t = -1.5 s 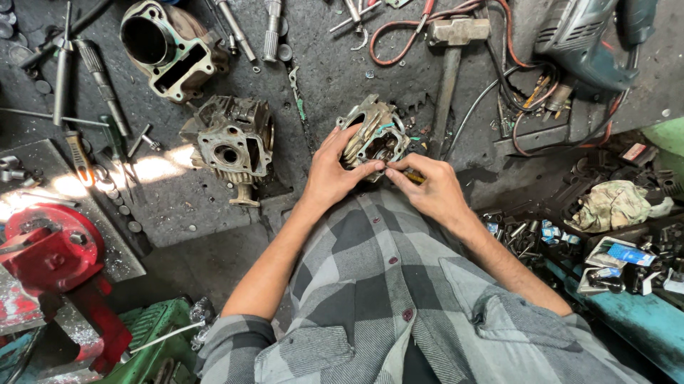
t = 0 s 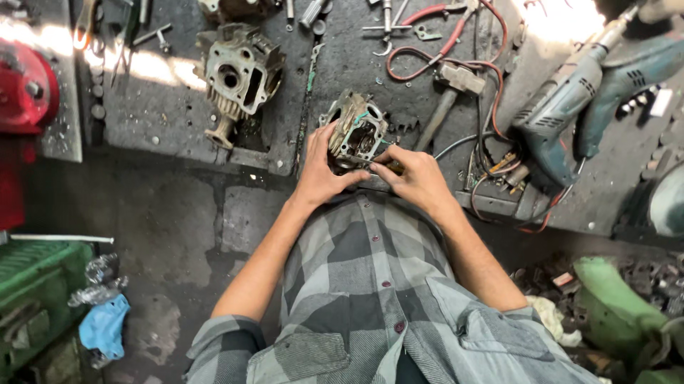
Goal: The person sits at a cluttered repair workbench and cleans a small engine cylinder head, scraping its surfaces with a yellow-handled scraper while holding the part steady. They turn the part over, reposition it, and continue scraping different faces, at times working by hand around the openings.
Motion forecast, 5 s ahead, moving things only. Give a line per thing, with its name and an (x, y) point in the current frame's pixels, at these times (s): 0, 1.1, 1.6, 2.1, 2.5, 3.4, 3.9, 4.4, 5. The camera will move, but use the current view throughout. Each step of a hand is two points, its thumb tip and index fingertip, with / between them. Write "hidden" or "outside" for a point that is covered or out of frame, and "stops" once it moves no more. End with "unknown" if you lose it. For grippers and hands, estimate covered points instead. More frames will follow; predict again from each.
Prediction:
yellow-handled scraper: (385, 163) (377, 159) (375, 156) (374, 155) (375, 160) (370, 160) (372, 158) (374, 156) (373, 152)
left hand: (366, 174)/(336, 120) (363, 155)/(338, 120) (363, 153)/(336, 128) (363, 151)/(333, 124) (360, 154)/(334, 118) (356, 158)/(335, 124) (360, 156)/(338, 126) stops

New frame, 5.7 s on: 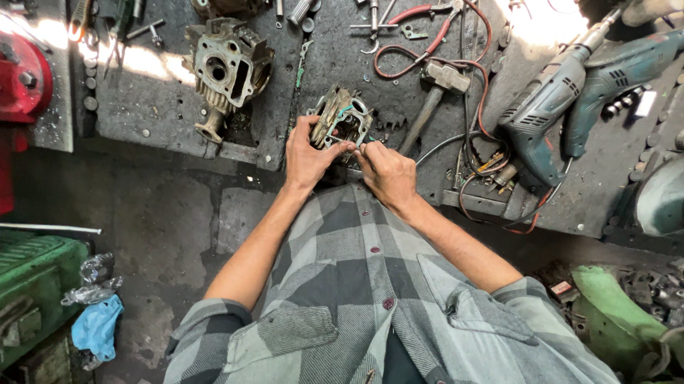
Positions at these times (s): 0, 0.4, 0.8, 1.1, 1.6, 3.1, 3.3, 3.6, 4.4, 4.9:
yellow-handled scraper: (359, 148) (360, 143) (363, 149) (367, 141) (368, 141) (371, 134) (371, 132) (367, 139) (376, 139) (386, 157)
left hand: (352, 145)/(321, 120) (351, 130)/(320, 114) (356, 145)/(321, 102) (357, 141)/(332, 85) (360, 140)/(334, 84) (361, 131)/(332, 92) (362, 126)/(333, 94) (358, 134)/(333, 93) (362, 133)/(334, 91) (374, 159)/(351, 100)
right hand: (356, 154)/(366, 154) (357, 144)/(367, 146) (357, 154)/(369, 151) (359, 146)/(373, 145) (359, 146)/(373, 146) (362, 138)/(376, 138) (362, 136)/(376, 138) (360, 144)/(372, 143) (362, 142)/(374, 141) (379, 162)/(387, 158)

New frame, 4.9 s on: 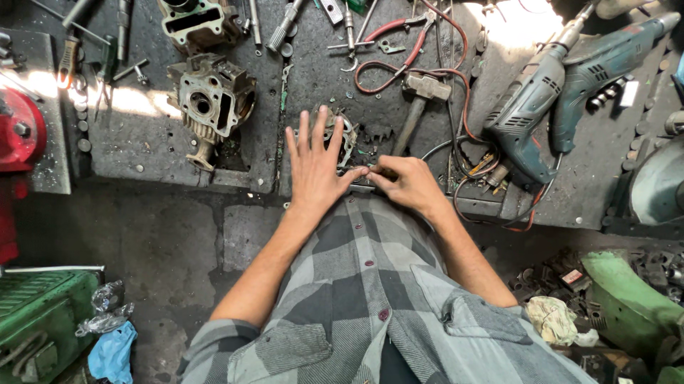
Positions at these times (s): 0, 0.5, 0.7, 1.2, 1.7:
left hand: (364, 172)/(335, 117) (364, 163)/(340, 126) (366, 160)/(341, 126) stops

